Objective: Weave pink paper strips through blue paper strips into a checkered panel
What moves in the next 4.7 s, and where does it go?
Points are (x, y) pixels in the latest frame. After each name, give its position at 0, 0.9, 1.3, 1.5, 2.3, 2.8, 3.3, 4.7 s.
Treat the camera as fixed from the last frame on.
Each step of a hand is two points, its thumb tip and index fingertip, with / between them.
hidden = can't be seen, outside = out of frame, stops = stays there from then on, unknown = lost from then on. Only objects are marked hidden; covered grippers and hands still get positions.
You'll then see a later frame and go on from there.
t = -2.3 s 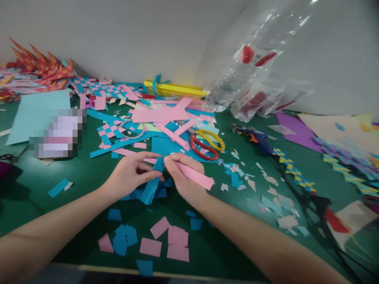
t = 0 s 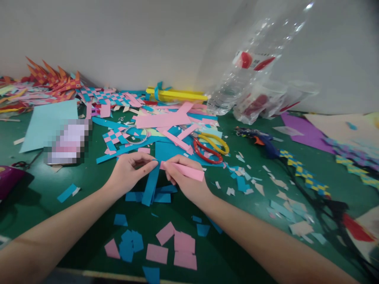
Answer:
pink and blue woven paper piece: (162, 170) (137, 145) (128, 140) (134, 142) (157, 168) (147, 156) (148, 160) (160, 182)
folded blue paper strip: (143, 197) (147, 195) (164, 156) (181, 140) (181, 137) (178, 146) (178, 165) (153, 186)
left hand: (157, 163)/(157, 165) (132, 137)/(131, 140) (121, 133)/(120, 135) (127, 135)/(127, 137) (154, 158)/(154, 160) (143, 146)/(146, 147) (145, 150)/(149, 152) (159, 171)/(162, 171)
right hand: (163, 162)/(165, 171) (149, 203)/(151, 193) (166, 156)/(169, 162) (181, 142)/(176, 147) (180, 145)/(178, 152) (181, 143)/(186, 156) (180, 154)/(190, 165) (160, 174)/(175, 181)

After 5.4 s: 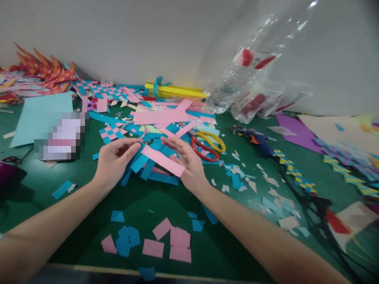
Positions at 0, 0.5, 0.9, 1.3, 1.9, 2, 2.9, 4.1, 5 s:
pink and blue woven paper piece: (147, 155) (150, 159) (149, 159) (156, 162) (157, 159) (156, 158) (157, 157) (161, 164) (159, 169)
folded blue paper strip: (146, 161) (154, 159) (151, 156) (168, 171) (162, 178) (162, 176) (159, 172) (163, 178) (162, 186)
left hand: (141, 145)/(142, 142) (143, 149)/(144, 147) (147, 148)/(146, 147) (151, 153)/(150, 153) (149, 154)/(148, 153) (149, 152)/(147, 152) (152, 153)/(147, 158) (158, 161)/(159, 155) (157, 162)/(160, 157)
right hand: (171, 154)/(167, 140) (155, 169)/(159, 150) (163, 163)/(166, 142) (164, 163)/(161, 160) (162, 164)/(162, 169) (165, 162)/(162, 171) (159, 164)/(158, 170) (162, 164)/(169, 182) (164, 165)/(164, 178)

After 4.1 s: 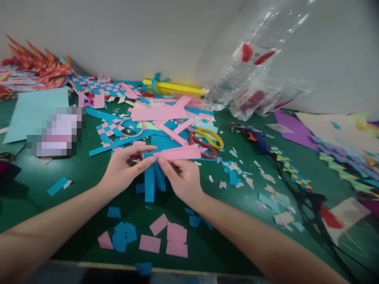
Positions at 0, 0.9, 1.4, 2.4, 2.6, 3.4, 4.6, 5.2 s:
pink and blue woven paper piece: (158, 160) (156, 165) (155, 164) (153, 163) (152, 162) (140, 145) (135, 141) (145, 157)
folded blue paper strip: (160, 174) (159, 182) (158, 179) (154, 180) (154, 179) (143, 158) (136, 156) (141, 173)
folded blue paper strip: (143, 188) (143, 188) (143, 188) (143, 188) (143, 188) (143, 188) (156, 171) (186, 138)
left hand: (155, 157)/(156, 151) (154, 158)/(157, 153) (154, 157)/(155, 154) (155, 157)/(154, 153) (154, 156)/(154, 152) (135, 136)/(135, 136) (128, 133)/(126, 133) (141, 147)/(140, 147)
right hand: (159, 160)/(166, 178) (161, 160)/(160, 174) (164, 156)/(158, 160) (162, 155)/(156, 167) (162, 154)/(157, 167) (167, 151)/(161, 158) (151, 175)/(153, 174) (187, 134)/(181, 143)

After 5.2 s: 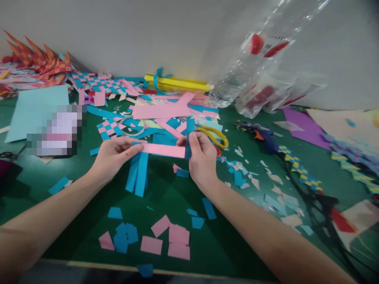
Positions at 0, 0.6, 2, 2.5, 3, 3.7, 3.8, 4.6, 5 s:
pink and blue woven paper piece: (146, 156) (145, 171) (130, 157) (133, 161) (139, 171) (145, 183) (145, 183) (146, 185) (147, 188)
folded blue paper strip: (142, 174) (139, 186) (112, 176) (118, 178) (128, 187) (132, 199) (132, 199) (133, 201) (135, 201)
folded blue paper strip: (189, 138) (188, 149) (196, 144) (193, 145) (188, 157) (176, 166) (175, 167) (170, 167) (170, 193)
left hand: (142, 146)/(141, 146) (147, 162)/(147, 163) (139, 149)/(145, 142) (144, 151)/(148, 145) (149, 162)/(152, 155) (153, 172)/(156, 163) (154, 173)/(157, 164) (155, 177)/(161, 165) (156, 180)/(159, 170)
right hand: (190, 133)/(184, 142) (185, 134)/(186, 149) (191, 131)/(196, 148) (188, 131)/(194, 148) (183, 143)/(185, 158) (169, 155)/(173, 169) (167, 156)/(172, 171) (170, 152)/(168, 164) (178, 148)/(172, 165)

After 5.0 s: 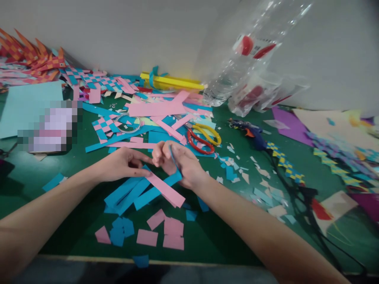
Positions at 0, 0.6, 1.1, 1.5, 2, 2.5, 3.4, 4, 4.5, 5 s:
pink and blue woven paper piece: (143, 183) (143, 179) (144, 176) (142, 172) (142, 165) (144, 158) (145, 161) (147, 161) (147, 158) (147, 153)
folded blue paper strip: (131, 196) (133, 194) (133, 192) (135, 186) (137, 177) (138, 171) (141, 174) (142, 172) (143, 171) (144, 164)
folded blue paper strip: (164, 185) (161, 186) (156, 184) (154, 178) (148, 172) (167, 154) (152, 169) (153, 169) (164, 162) (156, 160)
right hand: (173, 143)/(167, 160) (158, 159)/(153, 162) (156, 159)/(151, 158) (162, 159)/(158, 163) (150, 202)/(154, 186) (167, 142)/(163, 131) (159, 151)/(158, 145) (158, 151)/(159, 149) (158, 149)/(160, 152) (155, 152)/(157, 148)

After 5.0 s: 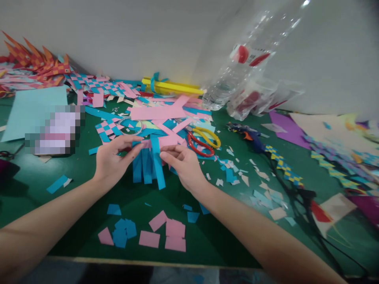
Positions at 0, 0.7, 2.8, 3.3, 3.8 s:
pink and blue woven paper piece: (150, 155) (152, 157) (156, 162) stops
folded blue paper strip: (147, 166) (149, 170) (156, 174) stops
folded blue paper strip: (158, 163) (157, 165) (164, 170) stops

